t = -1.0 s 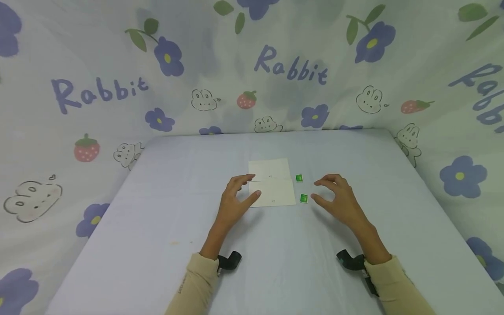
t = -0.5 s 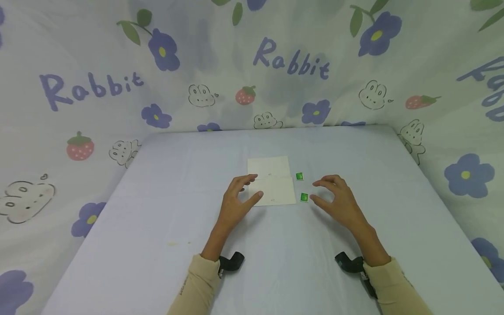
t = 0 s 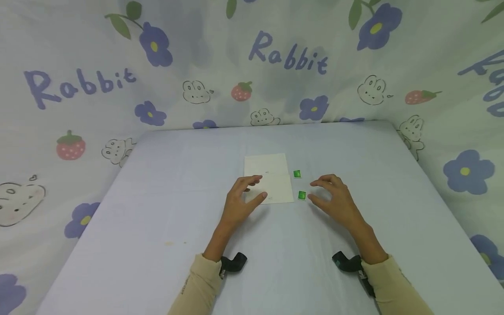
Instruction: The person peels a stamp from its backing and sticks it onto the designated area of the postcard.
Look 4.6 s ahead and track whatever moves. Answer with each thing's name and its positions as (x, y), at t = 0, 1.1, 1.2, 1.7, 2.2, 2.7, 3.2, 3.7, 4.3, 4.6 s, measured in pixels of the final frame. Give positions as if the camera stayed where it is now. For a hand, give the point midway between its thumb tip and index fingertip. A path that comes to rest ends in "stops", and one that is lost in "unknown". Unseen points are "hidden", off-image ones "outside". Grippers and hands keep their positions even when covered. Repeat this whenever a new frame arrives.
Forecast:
left hand: (256, 186) (268, 190) (271, 190) (277, 191) (279, 191) (284, 192) (288, 194) stops

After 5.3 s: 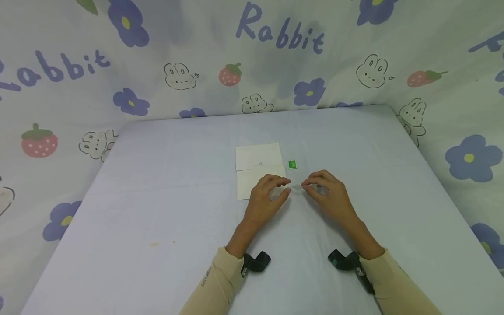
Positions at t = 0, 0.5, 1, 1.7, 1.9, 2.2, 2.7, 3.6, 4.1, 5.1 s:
small green stamp: (297, 186) (296, 189) (295, 192) (291, 187) (291, 187) (291, 187) (292, 186) (292, 186) (290, 185) (282, 182)
left hand: (282, 187) (283, 190) (282, 192) (280, 188) (281, 188) (282, 189) (283, 190) (280, 187) (277, 185) (269, 182)

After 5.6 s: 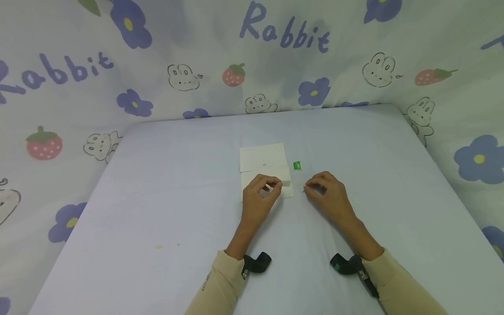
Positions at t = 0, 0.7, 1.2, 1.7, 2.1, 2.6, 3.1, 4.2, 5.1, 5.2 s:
small green stamp: (286, 183) (287, 182) (290, 183) (291, 183) (292, 184) (292, 184) (293, 183) (293, 176) (290, 172) (290, 172)
left hand: (273, 184) (274, 184) (276, 186) (279, 187) (280, 188) (279, 187) (271, 184) (243, 181) (235, 184) (234, 184)
right hand: (297, 189) (295, 182) (288, 186) (290, 185) (289, 184) (290, 186) (291, 185) (290, 177) (288, 173) (288, 173)

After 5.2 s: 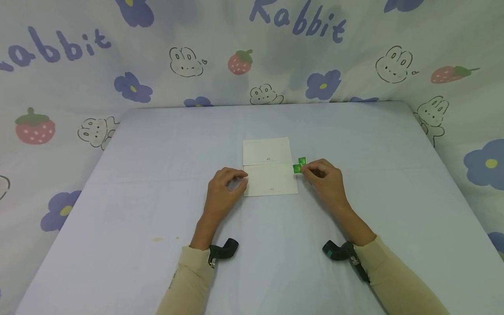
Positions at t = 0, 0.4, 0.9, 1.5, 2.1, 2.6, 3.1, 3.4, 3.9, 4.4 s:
small green stamp: (297, 169) (295, 167) (292, 166) (288, 166) stops
right hand: (294, 170) (293, 169) (289, 168) (285, 167) (285, 171) (285, 164) (280, 169) (280, 169) (280, 169) (278, 172)

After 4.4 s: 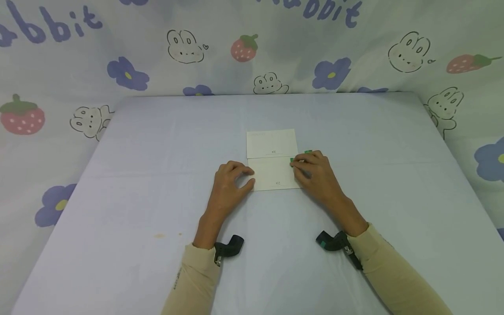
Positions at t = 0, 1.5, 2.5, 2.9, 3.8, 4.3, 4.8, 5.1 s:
small green stamp: (308, 152) hidden (310, 155) (310, 156) (310, 163) (308, 170) (303, 176) (297, 183)
left hand: (244, 178) (245, 178) (244, 176) (245, 175) (258, 176) (262, 176) (268, 180) (274, 182)
right hand: (285, 167) (294, 160) (303, 157) (303, 158) (304, 166) (302, 174) (296, 181) (291, 187)

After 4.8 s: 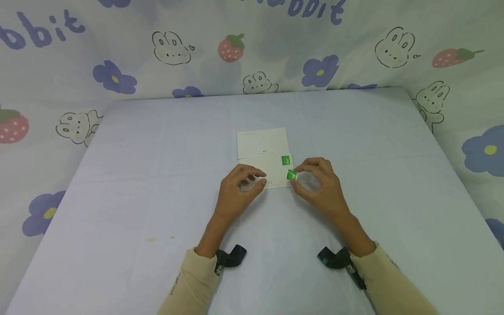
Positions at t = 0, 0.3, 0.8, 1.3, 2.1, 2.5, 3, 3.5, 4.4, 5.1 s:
small green stamp: (292, 175) (286, 182) (278, 191) (279, 190) (278, 194) (279, 195) (278, 190) (288, 182) (284, 184) (282, 184)
left hand: (257, 180) (263, 182) (267, 187) (266, 187) (269, 193) (270, 194) (268, 189) (272, 191) (270, 184) (273, 187)
right hand: (286, 180) (281, 186) (272, 194) (276, 187) (274, 197) (275, 198) (275, 199) (288, 183) (280, 186) (277, 188)

